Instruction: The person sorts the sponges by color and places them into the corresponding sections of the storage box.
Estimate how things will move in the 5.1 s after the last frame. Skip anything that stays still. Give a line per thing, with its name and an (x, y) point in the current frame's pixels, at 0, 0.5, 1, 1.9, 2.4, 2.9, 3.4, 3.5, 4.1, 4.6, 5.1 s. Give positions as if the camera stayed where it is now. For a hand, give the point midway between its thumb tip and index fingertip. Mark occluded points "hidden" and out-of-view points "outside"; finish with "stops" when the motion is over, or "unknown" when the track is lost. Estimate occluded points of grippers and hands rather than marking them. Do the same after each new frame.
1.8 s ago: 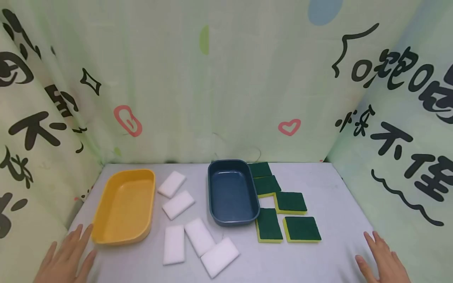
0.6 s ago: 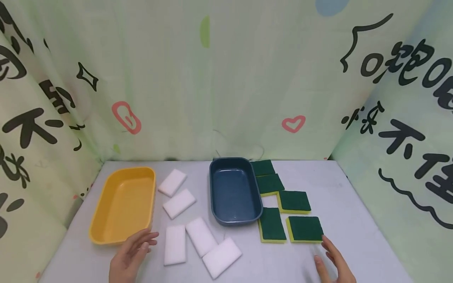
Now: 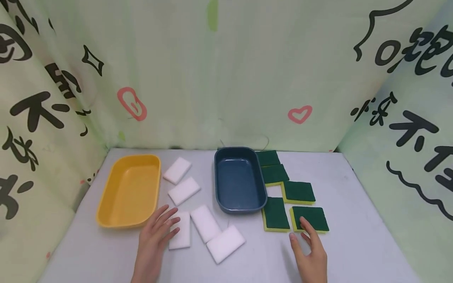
dark blue tray: (240, 179) (240, 179) (240, 179) (237, 181) (234, 182) stops
green and yellow sponge: (275, 214) (275, 214) (275, 214) (275, 212) (276, 204) (275, 191) (261, 183) (257, 182) (242, 184) (234, 187) (229, 195)
left hand: (177, 211) (204, 199) (219, 192) (222, 193) (217, 194) stops
right hand: (300, 222) (288, 224) (278, 223) (277, 219) (281, 212) (283, 200) (273, 190) (270, 189) (256, 186) (247, 185) (242, 192)

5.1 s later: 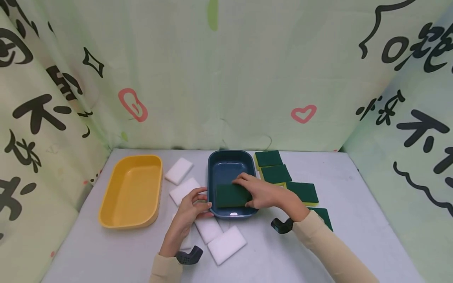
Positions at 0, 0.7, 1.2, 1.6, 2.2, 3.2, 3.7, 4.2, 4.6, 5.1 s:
green and yellow sponge: (276, 174) (276, 174) (276, 174) (276, 174) (276, 174) (274, 178) (274, 175) (274, 171) (272, 171) (261, 173)
right hand: (244, 193) (243, 200) (245, 198) (251, 184) (268, 174) (275, 176) (278, 174) (278, 169) (274, 167) (262, 167)

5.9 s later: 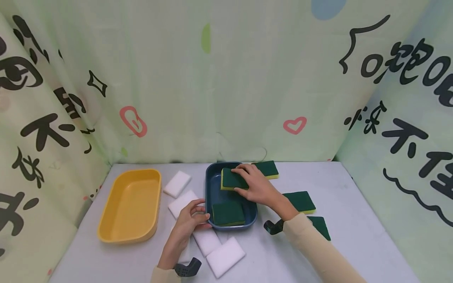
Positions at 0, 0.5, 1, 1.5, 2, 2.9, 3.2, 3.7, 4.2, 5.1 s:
green and yellow sponge: (235, 180) (230, 185) (228, 186) (229, 188) (227, 189) (227, 194) stops
right hand: (239, 180) (233, 184) (230, 185) (230, 186) (231, 187) (231, 190) (231, 191) (231, 193) (241, 175) (273, 160)

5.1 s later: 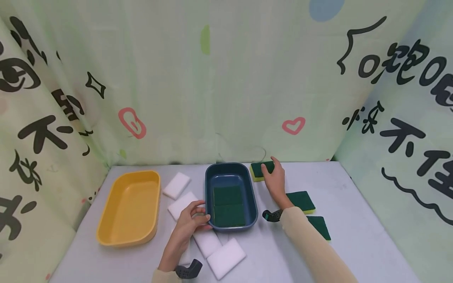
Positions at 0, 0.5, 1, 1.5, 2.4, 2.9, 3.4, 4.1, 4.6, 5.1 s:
green and yellow sponge: (263, 171) (264, 171) (263, 170) (263, 170) (263, 165) (259, 161) (250, 162) (237, 167) (230, 169) (227, 174)
right hand: (272, 160) (275, 164) (273, 164) (274, 164) (281, 164) (276, 160) (268, 156) (252, 158) (245, 161) (241, 165)

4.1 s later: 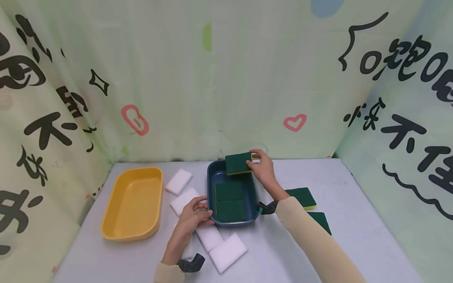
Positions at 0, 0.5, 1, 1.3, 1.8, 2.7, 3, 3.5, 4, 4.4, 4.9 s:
green and yellow sponge: (239, 164) (232, 166) (228, 171) (227, 171) (227, 173) stops
right hand: (254, 155) (247, 158) (242, 162) (242, 163) (240, 166) (240, 168) (240, 167) (243, 167) (256, 176) (272, 182) (289, 190)

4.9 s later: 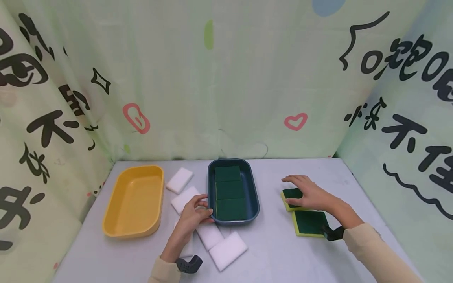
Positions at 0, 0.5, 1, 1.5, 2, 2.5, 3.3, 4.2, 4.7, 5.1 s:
green and yellow sponge: (297, 198) (296, 198) (297, 199) (295, 196) (281, 187) (269, 181) (242, 171) (228, 175) stops
right hand: (289, 190) (294, 193) (301, 196) (300, 193) (289, 184) (278, 180) (253, 174) (237, 176) stops

